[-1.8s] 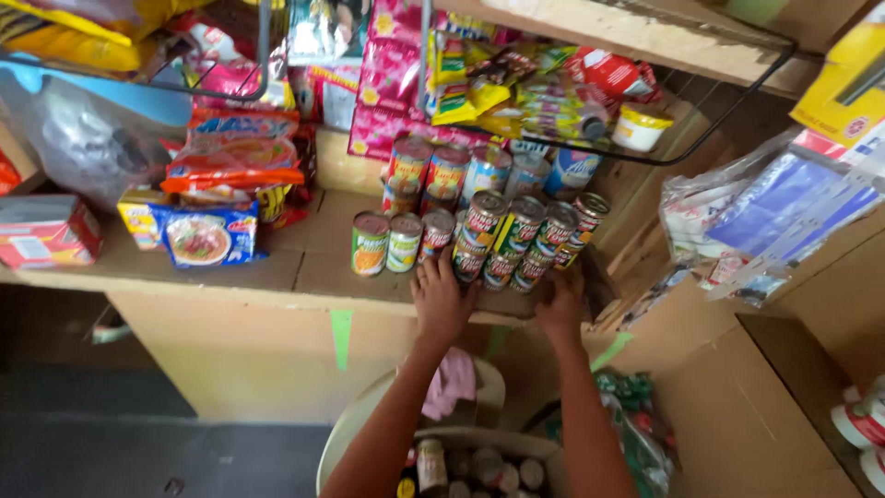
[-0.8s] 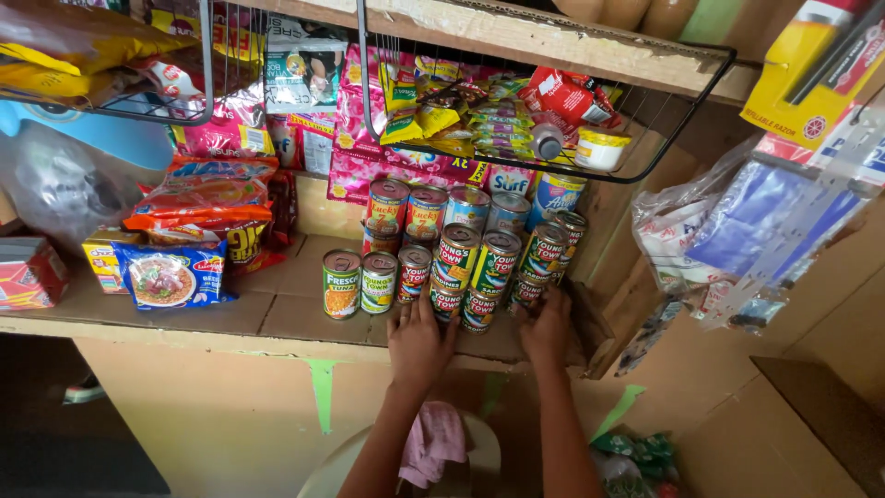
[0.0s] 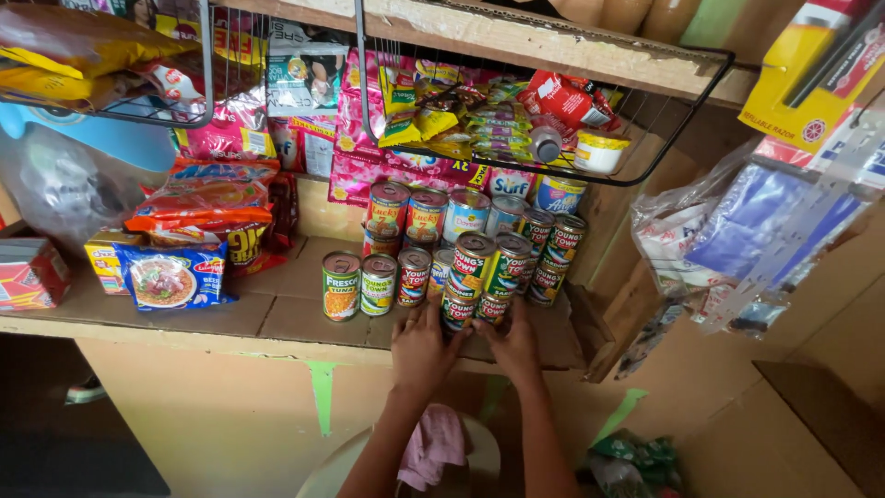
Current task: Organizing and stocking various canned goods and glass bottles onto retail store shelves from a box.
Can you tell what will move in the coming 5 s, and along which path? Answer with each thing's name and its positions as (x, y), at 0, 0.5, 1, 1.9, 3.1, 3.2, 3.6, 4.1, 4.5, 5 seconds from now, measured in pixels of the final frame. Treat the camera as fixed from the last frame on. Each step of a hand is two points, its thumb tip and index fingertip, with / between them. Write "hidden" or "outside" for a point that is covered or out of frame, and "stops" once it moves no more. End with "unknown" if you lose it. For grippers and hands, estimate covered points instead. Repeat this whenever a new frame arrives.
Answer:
stack of two green Young's Town cans: (466, 279) (529, 281) (527, 257) stops
stack of two green Young's Town cans: (502, 279) (561, 286) (559, 285) (559, 285) (550, 274) (550, 273) (550, 274) (539, 287) stops
stack of two green Young's Town cans: (531, 242) (531, 242) (531, 242) (531, 242) (482, 246) (487, 245) (485, 247) (473, 262) stops
green and orange Fresca tuna can: (340, 286) (340, 286) (340, 286) (319, 266) (305, 275) stops
white and green Young's Town can: (378, 284) (378, 284) (372, 268) (350, 270) (344, 265) stops
red Young's Town can: (413, 275) (413, 275) (413, 275) (381, 245) (368, 244) stops
yellow Argentina can: (441, 267) (441, 267) (441, 267) (395, 282) (368, 285) stops
orange and blue Argentina can: hidden (474, 280) (474, 280) (428, 273) (403, 270) stops
left hand: (469, 330)/(435, 294) (527, 328)/(496, 289) (423, 288)/(380, 252) (376, 280)/(337, 242) (482, 279)/(459, 256) (486, 280)/(463, 258) (484, 283)/(460, 262) (489, 358)/(477, 337) outside outside
right hand: (474, 322)/(496, 292) (534, 326)/(580, 298) (463, 318)/(497, 279) (412, 298)/(461, 258) (529, 317)/(564, 285) (531, 315)/(557, 287) (528, 316)/(539, 301) (531, 328)/(549, 322) outside outside

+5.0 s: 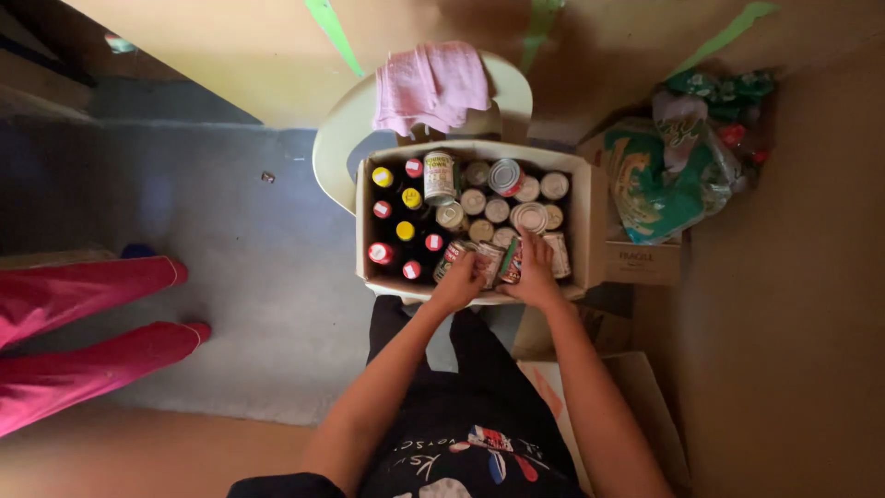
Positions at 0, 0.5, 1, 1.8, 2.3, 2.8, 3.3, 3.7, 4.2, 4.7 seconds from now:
red Young's Town can: (513, 260) (491, 201) outside outside outside outside outside outside outside outside
left hand: (484, 277)/(484, 262) (502, 200)/(503, 187) outside outside outside outside outside outside outside outside
right hand: (497, 288)/(521, 228) (475, 241)/(504, 171) (436, 8)/outside outside outside outside outside outside outside outside

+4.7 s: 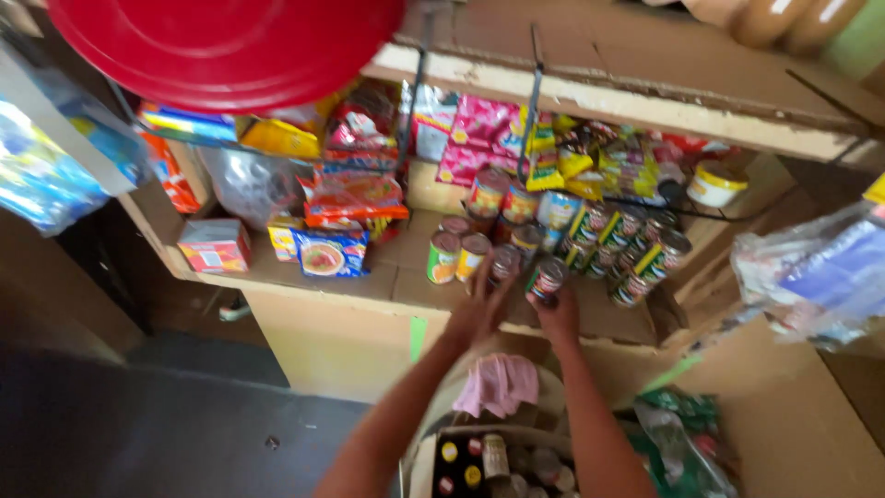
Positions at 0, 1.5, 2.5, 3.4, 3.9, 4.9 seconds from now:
red Young's Town can: (503, 266) (517, 272) (560, 279) stops
orange and blue Argentina can: (526, 243) hidden (512, 242) (481, 252) (513, 216) (518, 213)
red Young's Town can: (545, 281) (529, 242) (579, 250) stops
left hand: (504, 305)/(516, 266) (499, 324)/(492, 295) (507, 337)/(507, 310) (512, 339)/(512, 302) (513, 337)/(520, 301) (516, 334)/(521, 302)
right hand: (526, 290)/(550, 272) (500, 278)/(531, 265) (512, 257)/(518, 226) (474, 266)/(478, 235) (523, 217)/(521, 199) (507, 229)/(544, 202)

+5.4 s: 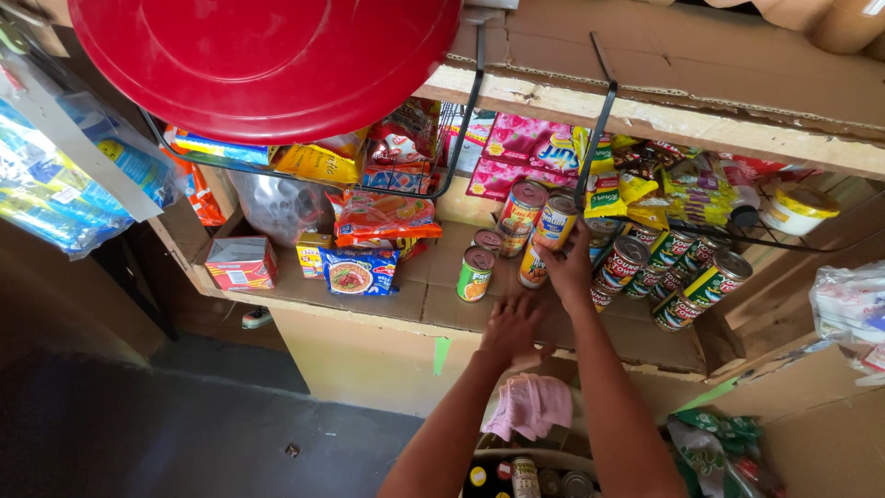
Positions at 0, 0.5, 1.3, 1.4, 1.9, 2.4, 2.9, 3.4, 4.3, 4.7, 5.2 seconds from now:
green Young's Town can: hidden hidden hidden hidden hidden hidden hidden outside outside outside (653, 382)
left hand: (550, 349)/(548, 308) (553, 341)/(539, 281) (551, 342)/(541, 285) (551, 342)/(541, 285) (550, 342)/(542, 286) (538, 345)/(529, 289) (557, 444)/(575, 431) outside outside outside/(582, 490) (660, 400)/(621, 353)
right hand: (536, 246)/(575, 217) (540, 250)/(568, 221) (542, 252)/(564, 223) (541, 249)/(564, 221) (536, 251)/(565, 222) (523, 276)/(565, 249) (624, 458)/(625, 433) outside outside outside (619, 407)/(632, 380)

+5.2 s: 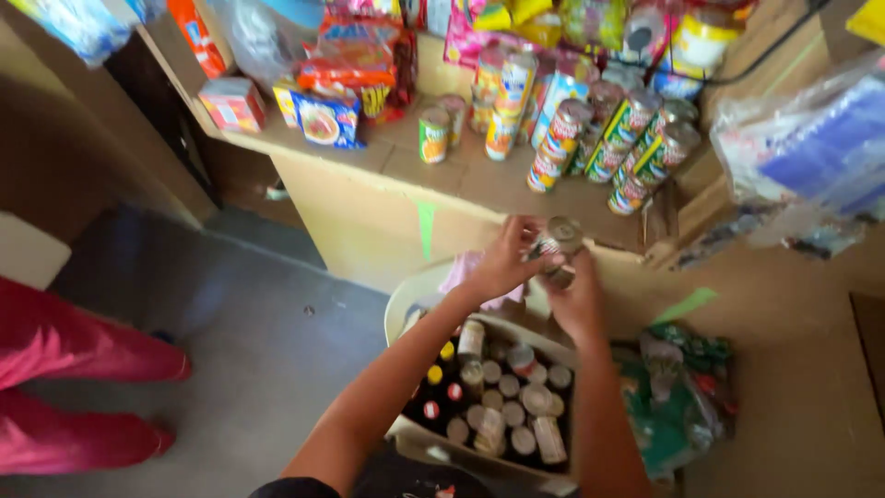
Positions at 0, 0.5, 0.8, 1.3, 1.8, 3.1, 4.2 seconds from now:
green Young's Town can: (556, 246) (572, 189) (579, 196) hidden hidden (582, 189) (582, 205)
green Young's Town can: hidden hidden hidden (492, 381) (522, 386) (636, 165) (607, 171)
left hand: (558, 263)/(535, 221) (532, 266)/(542, 219) (536, 258)/(551, 223) (486, 394)/(491, 379) (484, 384)/(486, 371) (592, 205)/(560, 181) (583, 223)/(565, 193)
right hand: (532, 274)/(548, 251) (559, 216)/(590, 196) (568, 247)/(602, 227) (491, 396)/(498, 369) (529, 393)/(537, 366) (619, 171)/(648, 142) (602, 191)/(621, 140)

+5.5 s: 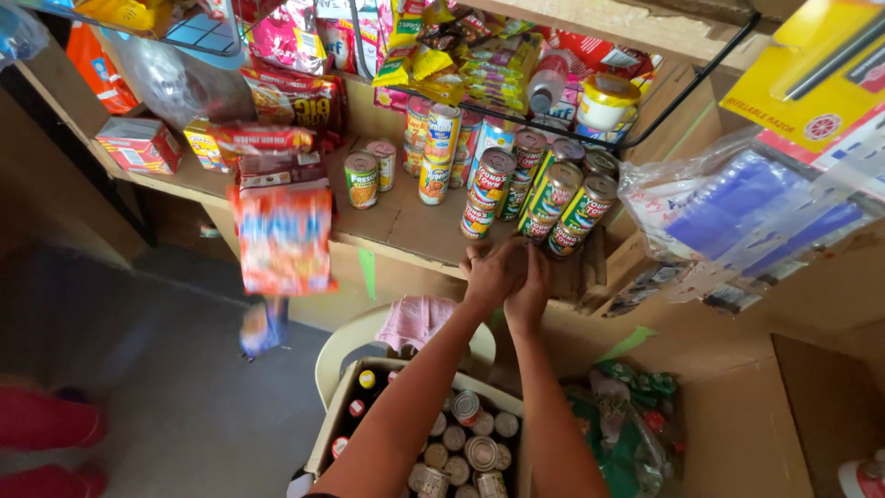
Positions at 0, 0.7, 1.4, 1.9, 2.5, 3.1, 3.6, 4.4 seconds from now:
green and orange Fresca tuna can: (361, 180) (361, 180) (361, 180) (361, 180) (361, 180) (361, 180) (361, 180) (366, 159)
white-labelled can: (424, 381) (424, 381) (424, 381) (442, 387) (487, 360) (458, 271) (428, 201) (419, 193)
left hand: (523, 269)/(522, 238) (498, 296)/(502, 274) (433, 420)/(431, 402) (431, 427)/(433, 423) (462, 360)/(469, 351) (458, 300)/(449, 242) (402, 220)/(394, 199) (380, 167)/(370, 120)
right hand: (518, 269)/(528, 243) (529, 301)/(533, 271) (453, 433)/(452, 414) (437, 395)/(445, 394) (490, 379)/(487, 355) (468, 288)/(477, 262) (419, 219)/(452, 194) (407, 218)/(446, 182)

